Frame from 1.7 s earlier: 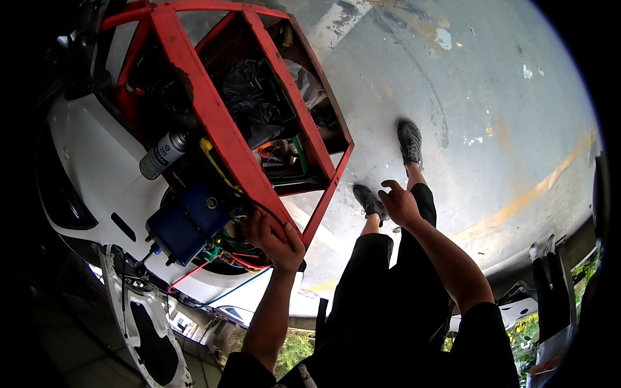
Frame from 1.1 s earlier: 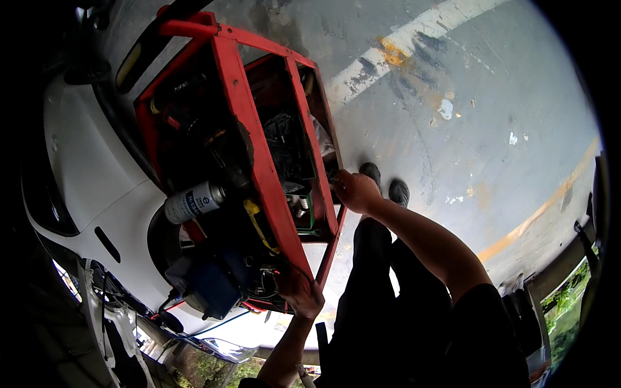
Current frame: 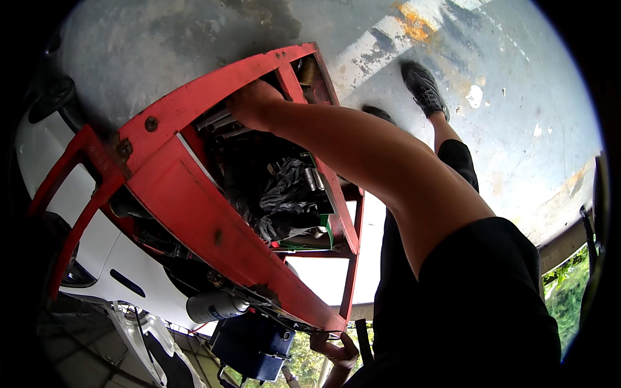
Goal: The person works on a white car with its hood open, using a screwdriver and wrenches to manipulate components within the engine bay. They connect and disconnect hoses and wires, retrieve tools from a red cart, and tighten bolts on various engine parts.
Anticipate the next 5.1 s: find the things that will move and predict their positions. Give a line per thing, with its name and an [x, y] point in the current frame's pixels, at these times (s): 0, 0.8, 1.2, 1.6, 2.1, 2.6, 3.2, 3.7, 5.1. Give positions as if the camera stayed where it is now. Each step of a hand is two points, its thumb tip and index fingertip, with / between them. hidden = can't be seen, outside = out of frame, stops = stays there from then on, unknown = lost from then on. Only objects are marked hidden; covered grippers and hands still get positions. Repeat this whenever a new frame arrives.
dark gray combination wrench: hidden hidden hidden hidden hidden [431, 201] [365, 363] [337, 361] [274, 343]
shiny silver combination wrench: hidden hidden hidden hidden hidden [425, 200] [362, 367] [307, 353] [240, 335]
left hand: [342, 334]/[328, 333] [338, 331]/[328, 333] [338, 328]/[330, 332] [345, 321]/[338, 325] [377, 334]/[362, 338] [423, 333]/[425, 324] [359, 369]/[362, 365] [332, 364]/[333, 362] [271, 345]/[271, 343]
right hand: [240, 109]/[237, 102] [259, 133]/[260, 128] [257, 149]/[260, 146] [262, 106]/[260, 97] [305, 67]/[306, 62] [485, 215]/[481, 204] [370, 372]/[369, 367] [308, 353]/[312, 351] [236, 335]/[239, 336]

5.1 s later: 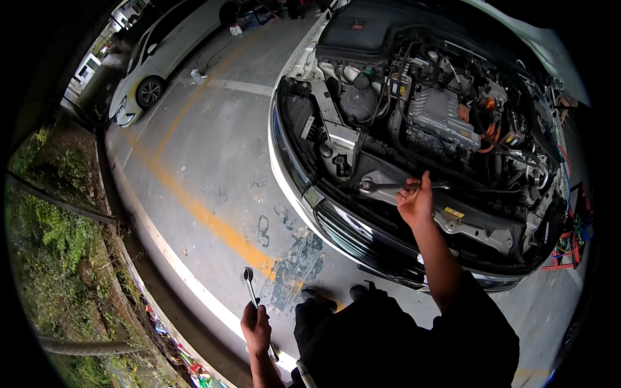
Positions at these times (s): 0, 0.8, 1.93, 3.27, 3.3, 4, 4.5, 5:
dark gray combination wrench: [260, 312] [205, 96] [351, 15] [353, 31] stops
shiny silver combination wrench: [405, 186] [404, 177] [308, 107] [367, 64] [375, 58] hidden hidden [372, 39]
left hand: [262, 307]/[262, 303] [207, 96]/[212, 89] [352, 20]/[361, 17] [438, 39]/[443, 41] [441, 41]/[445, 43] [439, 38]/[440, 40] stops
right hand: [428, 172]/[413, 183] [418, 182]/[408, 172] [299, 110]/[300, 97] [369, 53]/[368, 55] [378, 47]/[375, 50] [457, 48]/[458, 60] [458, 51]/[460, 61] [380, 31]/[377, 36]

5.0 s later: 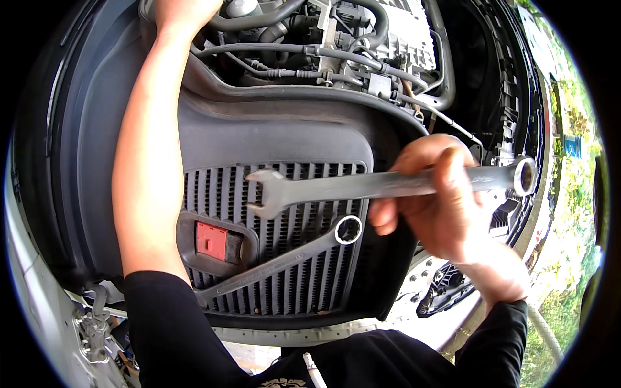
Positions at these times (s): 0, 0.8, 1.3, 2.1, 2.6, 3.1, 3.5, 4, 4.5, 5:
dark gray combination wrench: [277, 265] [271, 274] [270, 282] outside outside outside outside outside outside outside
shiny silver combination wrench: [393, 184] [356, 184] stops
right hand: [460, 151]/[401, 166] [340, 251]/[335, 236] [296, 314]/[294, 260] unknown

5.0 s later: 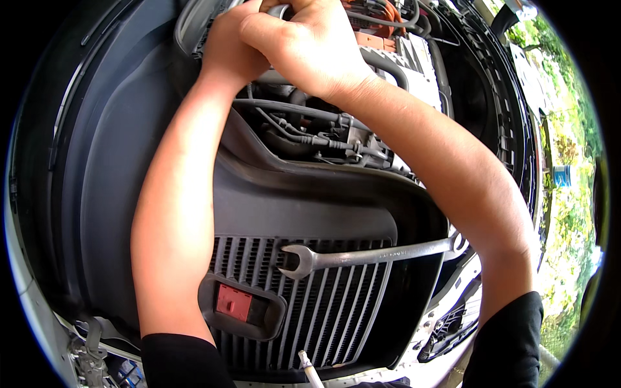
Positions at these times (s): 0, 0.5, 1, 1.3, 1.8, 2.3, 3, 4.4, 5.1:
dark gray combination wrench: [281, 12] [280, 105] [521, 81] [491, 292] [444, 330] [413, 326] [386, 334] [419, 319] [419, 319]
left hand: [275, 26]/[275, 23] [284, 46]/[300, 39] [287, 51]/[292, 38] [298, 50]/[310, 38] [300, 47]/[299, 45] [305, 49]/[304, 46] [284, 46]/[291, 33] [288, 38]/[291, 37] [303, 45]/[303, 47]
right hand: [246, 25]/[247, 20] [261, 121]/[271, 113] unknown

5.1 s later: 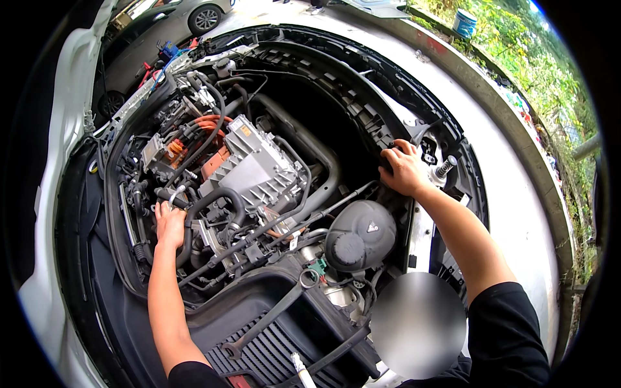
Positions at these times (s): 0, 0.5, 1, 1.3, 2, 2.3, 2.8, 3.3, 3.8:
left hand: [180, 218]/[182, 216] [179, 217]/[180, 215] [178, 212]/[179, 210] [169, 212]/[170, 209] stops

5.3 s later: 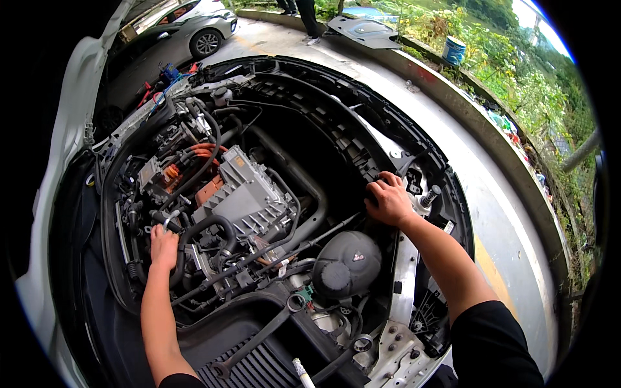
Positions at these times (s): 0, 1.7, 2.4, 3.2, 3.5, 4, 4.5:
small black and silver sensor: hidden hidden [160, 227] [142, 315] outside hidden [515, 330]
left hand: [173, 240]/[174, 240] [180, 244]/[179, 236] [167, 234]/[164, 226] [142, 323]/[143, 300] outside unknown
right hand: [369, 201]/[371, 188] [378, 192]/[377, 181] [374, 194]/[373, 183] [366, 197]/[368, 183] [395, 220]/[391, 204] [520, 380]/[516, 374] [541, 313]/[536, 306]

